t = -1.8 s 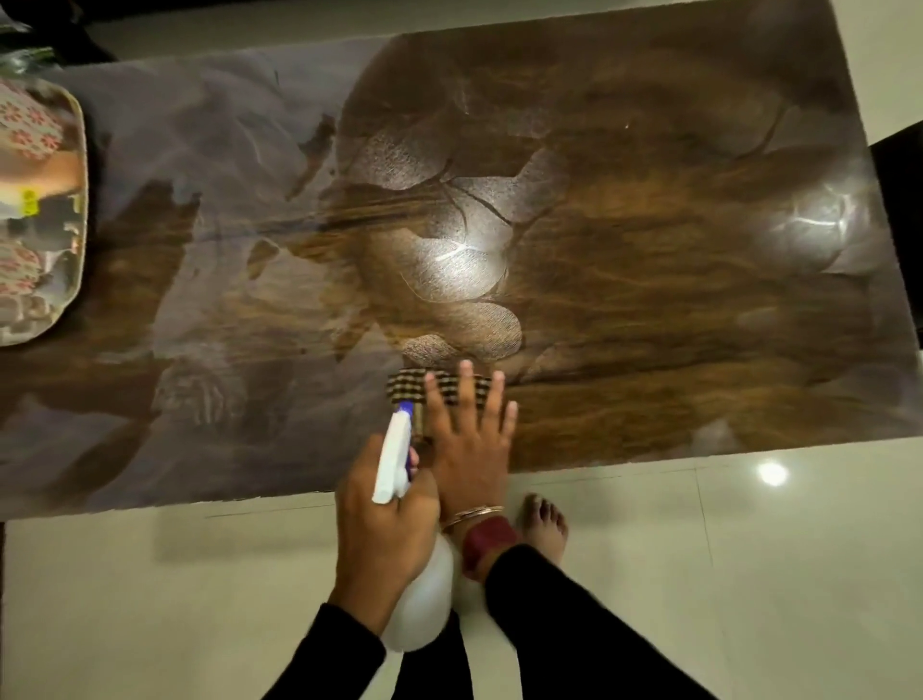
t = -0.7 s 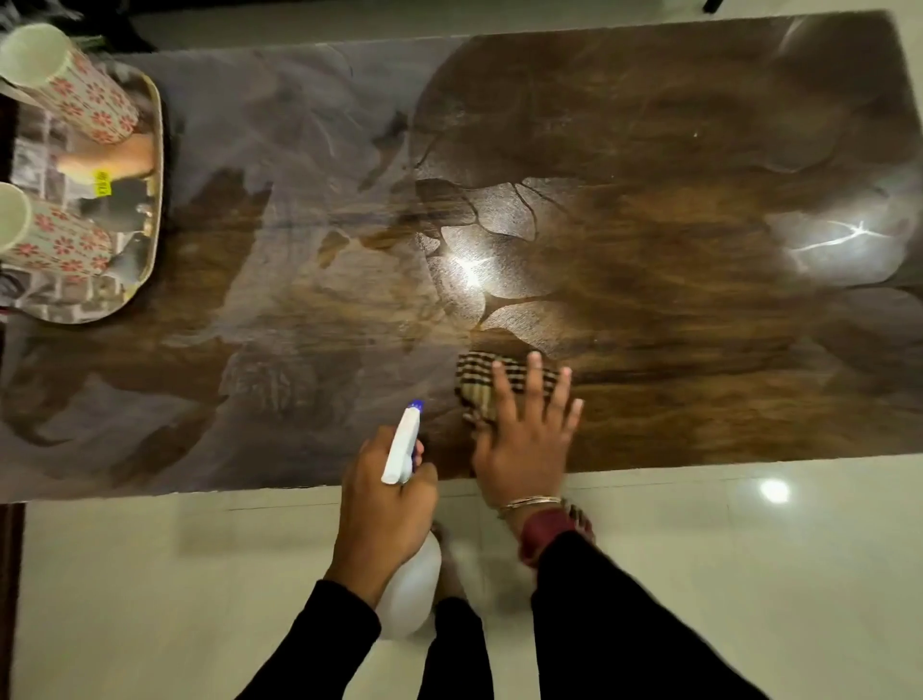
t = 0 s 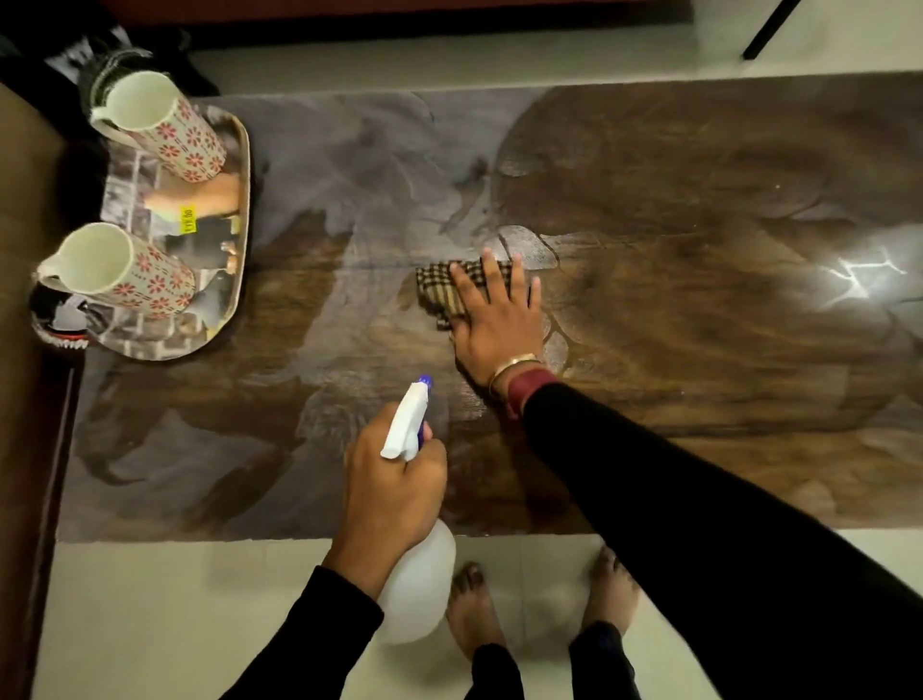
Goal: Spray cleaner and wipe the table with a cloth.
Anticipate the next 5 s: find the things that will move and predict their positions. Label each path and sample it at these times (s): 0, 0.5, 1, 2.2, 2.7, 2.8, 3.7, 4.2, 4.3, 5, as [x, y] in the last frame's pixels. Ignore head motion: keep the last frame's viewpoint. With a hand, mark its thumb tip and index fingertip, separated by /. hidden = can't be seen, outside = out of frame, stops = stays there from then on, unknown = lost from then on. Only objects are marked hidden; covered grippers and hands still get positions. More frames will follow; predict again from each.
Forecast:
white spray bottle with blue nozzle: [411, 527] [410, 452] [444, 304] [360, 310] [315, 399] [309, 427] [272, 437] [270, 225] [275, 223] [269, 235]
checkered cloth: [461, 293] [472, 386] [478, 110] [403, 249] [375, 236] [374, 317] [323, 207] [383, 201] [388, 140] [283, 137]
left hand: [427, 438]/[425, 443] [432, 371]/[428, 369] [452, 240]/[453, 230] [368, 243]/[365, 230] [323, 331]/[313, 327] [320, 363]/[304, 363] [281, 368]/[278, 366] [270, 150]/[260, 152] [272, 147]/[266, 150] [252, 159]/[255, 164]
right hand: [459, 326]/[461, 272] [465, 427]/[453, 369] [475, 129]/[477, 88] [402, 287]/[378, 244] [387, 271]/[372, 221] [386, 354]/[365, 298] [331, 239]/[319, 193] [387, 227]/[378, 180] [391, 164]/[389, 122] [289, 162]/[278, 121]

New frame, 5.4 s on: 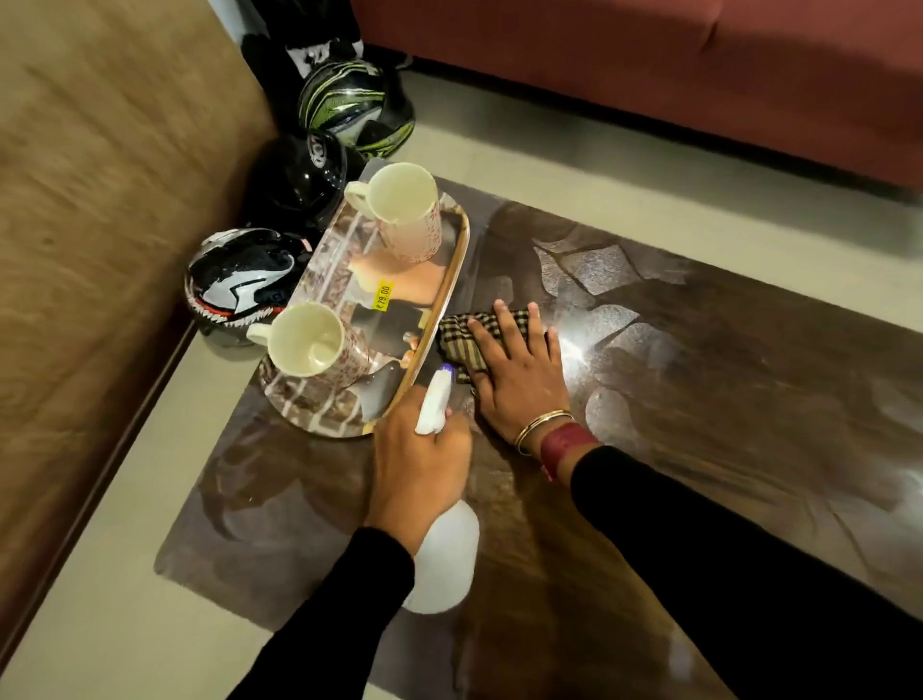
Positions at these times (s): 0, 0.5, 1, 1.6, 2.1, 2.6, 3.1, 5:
white spray bottle with blue nozzle: [437, 505] [365, 657] outside outside outside outside outside [303, 620]
checkered cloth: [483, 342] [437, 501] [490, 503] [478, 621] [298, 583] [225, 482] [206, 457] [479, 570]
left hand: [452, 409]/[445, 397] [382, 560]/[376, 560] outside/[363, 695] [291, 668]/[293, 670] [211, 661]/[220, 661] [171, 629]/[174, 633] [155, 595]/[174, 572] [325, 627]/[282, 534]
right hand: [479, 375]/[478, 324] [430, 544]/[418, 478] [473, 540]/[488, 473] [469, 673]/[472, 594] [284, 644]/[262, 581] [226, 518]/[229, 457] [217, 483]/[216, 429] [454, 614]/[487, 546]

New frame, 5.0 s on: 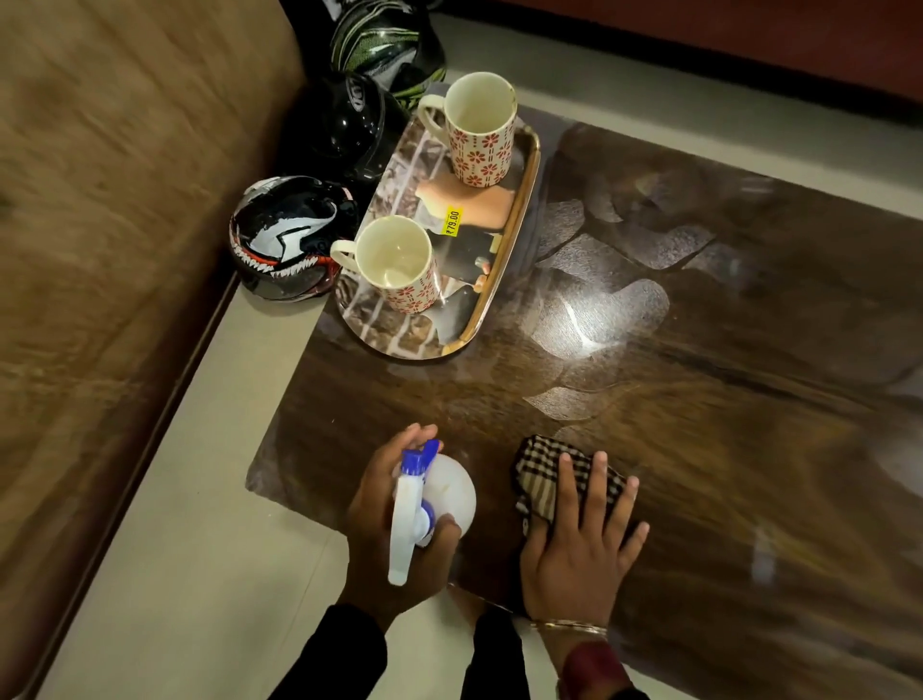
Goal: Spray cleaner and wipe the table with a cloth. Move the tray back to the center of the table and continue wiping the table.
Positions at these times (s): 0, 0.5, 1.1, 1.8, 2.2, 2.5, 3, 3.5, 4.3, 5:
checkered cloth: [560, 483] [568, 510] [568, 510] [568, 510] [568, 510] [568, 510] [568, 510] [568, 510] [568, 510] [558, 435]
printed serving tray: [437, 231] [437, 231] [439, 230] [510, 217] [729, 255] [888, 341] [882, 434] [847, 434] [836, 419] [836, 419]
white mug with red flowers: [399, 264] [399, 264] [403, 269] [448, 229] [671, 223] [862, 310] [873, 401] [842, 399] [855, 410] [855, 410]
white mug with red flowers: [480, 127] [480, 127] [480, 125] [626, 112] outside outside outside outside outside hidden
left hand: [446, 507]/[398, 424] [322, 477]/[298, 428] [388, 336]/[384, 353] [401, 308]/[394, 305] [562, 289]/[543, 282] [738, 345]/[730, 316] [764, 399]/[747, 372] [753, 398]/[740, 372] [612, 460]/[573, 414] [486, 496]/[429, 411]
right hand: [537, 523]/[564, 462] [573, 442]/[593, 368] [517, 130]/[515, 114] [652, 154]/[645, 153] outside outside outside outside [687, 519]/[701, 511] [547, 471]/[558, 410]

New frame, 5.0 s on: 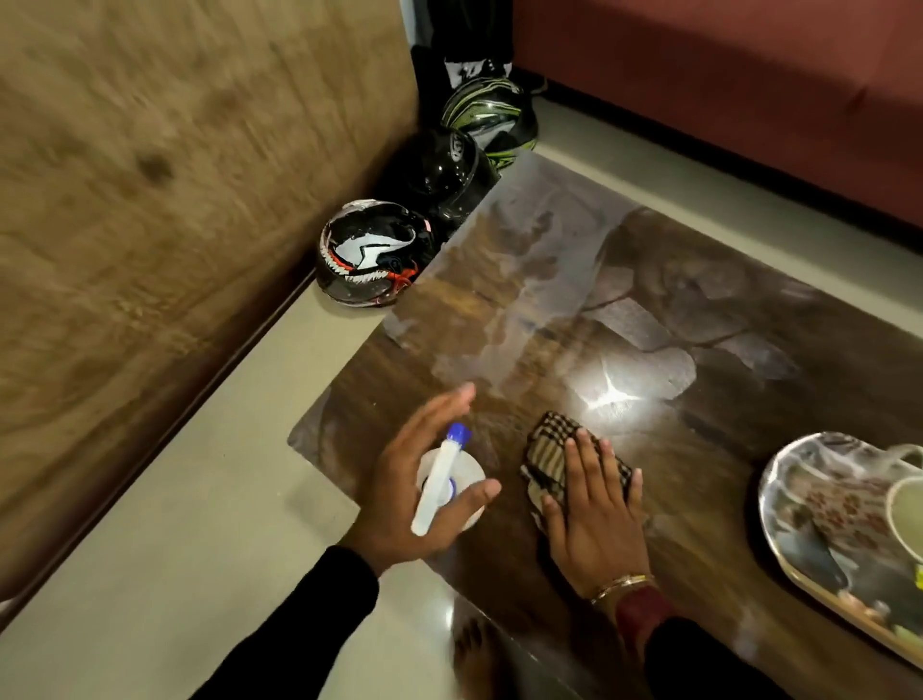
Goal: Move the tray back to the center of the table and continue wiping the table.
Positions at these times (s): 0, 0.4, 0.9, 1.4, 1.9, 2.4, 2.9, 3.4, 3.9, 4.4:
white spray bottle with blue nozzle: [447, 488] [429, 454] [442, 457] [341, 415] [358, 372] [411, 335] [427, 311] [450, 325] [435, 343] [432, 385]
checkered cloth: [568, 465] [573, 322] [567, 252] [511, 292] [426, 360] [459, 234] [515, 158] [671, 215] [525, 325] [573, 308]
left hand: [496, 483]/[466, 399] [449, 372]/[448, 394] [479, 377]/[463, 398] [381, 333]/[374, 359] [390, 298]/[379, 319] [441, 260]/[427, 280] [461, 241]/[449, 264] [490, 254]/[477, 267] [482, 281]/[463, 299] [484, 322]/[470, 336]
right hand: [551, 494]/[573, 442] [555, 338]/[585, 306] [550, 271]/[580, 243] [504, 316]/[519, 274] [412, 388]/[402, 344] [453, 259]/[461, 221] [510, 176]/[523, 145] [642, 225]/[690, 217] [521, 356]/[534, 309] [546, 329]/[582, 299]

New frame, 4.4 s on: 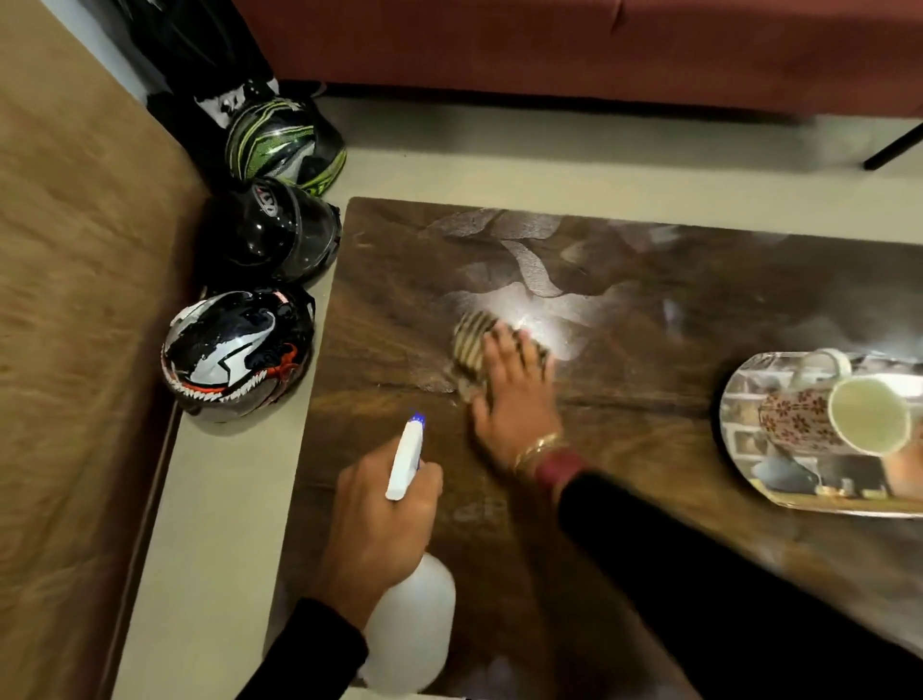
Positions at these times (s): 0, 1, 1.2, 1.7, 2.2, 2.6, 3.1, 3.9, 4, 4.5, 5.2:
white spray bottle with blue nozzle: [408, 570] [514, 563] [514, 571] [494, 565] stops
checkered cloth: [490, 354] [608, 527] [607, 526] [617, 540] stops
printed serving tray: [851, 433] [851, 433] [851, 433] [851, 433] [851, 433] [851, 433] [850, 436] [880, 466] stops
white mug with red flowers: [834, 419] [834, 419] [834, 419] [834, 419] [834, 419] [834, 419] [803, 417] [843, 448] [840, 447] [819, 450] [817, 449]
left hand: [423, 457]/[419, 486] [531, 548]/[511, 488] [534, 562]/[517, 493] [542, 670]/[455, 601] [752, 588]/[744, 613] [752, 450]/[736, 460] [748, 443]/[733, 446] [804, 477]/[759, 445] [864, 504]/[792, 430] [865, 491]/[802, 421] [861, 489]/[793, 417]
right hand: [477, 390]/[494, 338] [589, 566]/[617, 505] [589, 566]/[615, 504] [637, 615]/[672, 538] outside outside outside outside outside outside outside

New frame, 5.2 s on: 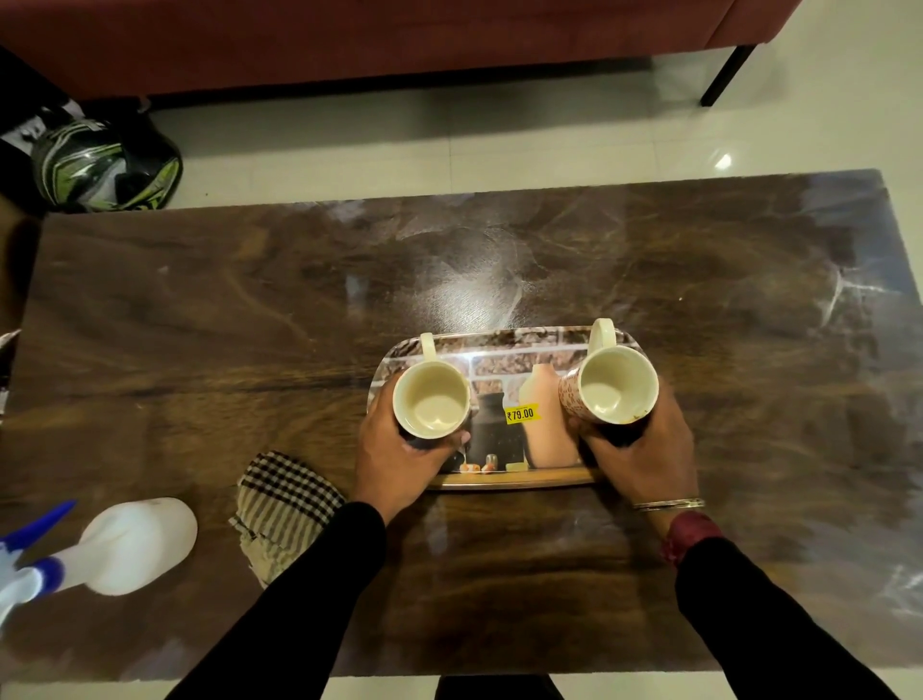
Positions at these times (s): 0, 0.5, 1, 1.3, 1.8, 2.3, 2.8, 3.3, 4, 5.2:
white spray bottle with blue nozzle: [98, 557] [98, 557] [98, 557] [98, 557] [68, 568] [126, 558] [151, 580] [521, 576] outside outside
checkered cloth: [284, 512] [284, 512] [284, 512] [290, 511] [296, 495] [308, 490] [333, 502] [737, 480] outside outside
white mug with red flowers: [433, 401] [451, 394] stops
left hand: [470, 434]/[420, 374] [453, 485]/[371, 396] [254, 597]/[249, 623] [71, 618]/outside [79, 518]/outside [107, 536]/[101, 519] [187, 554]/[112, 495] [598, 562]/[640, 455] outside outside
right hand: [577, 424]/[625, 361] [574, 471]/[650, 412] [373, 566]/[396, 524] [251, 589]/[273, 502] [261, 551]/[261, 479] [283, 531]/[278, 479] [317, 566]/[292, 488] [716, 584]/[714, 452] outside outside

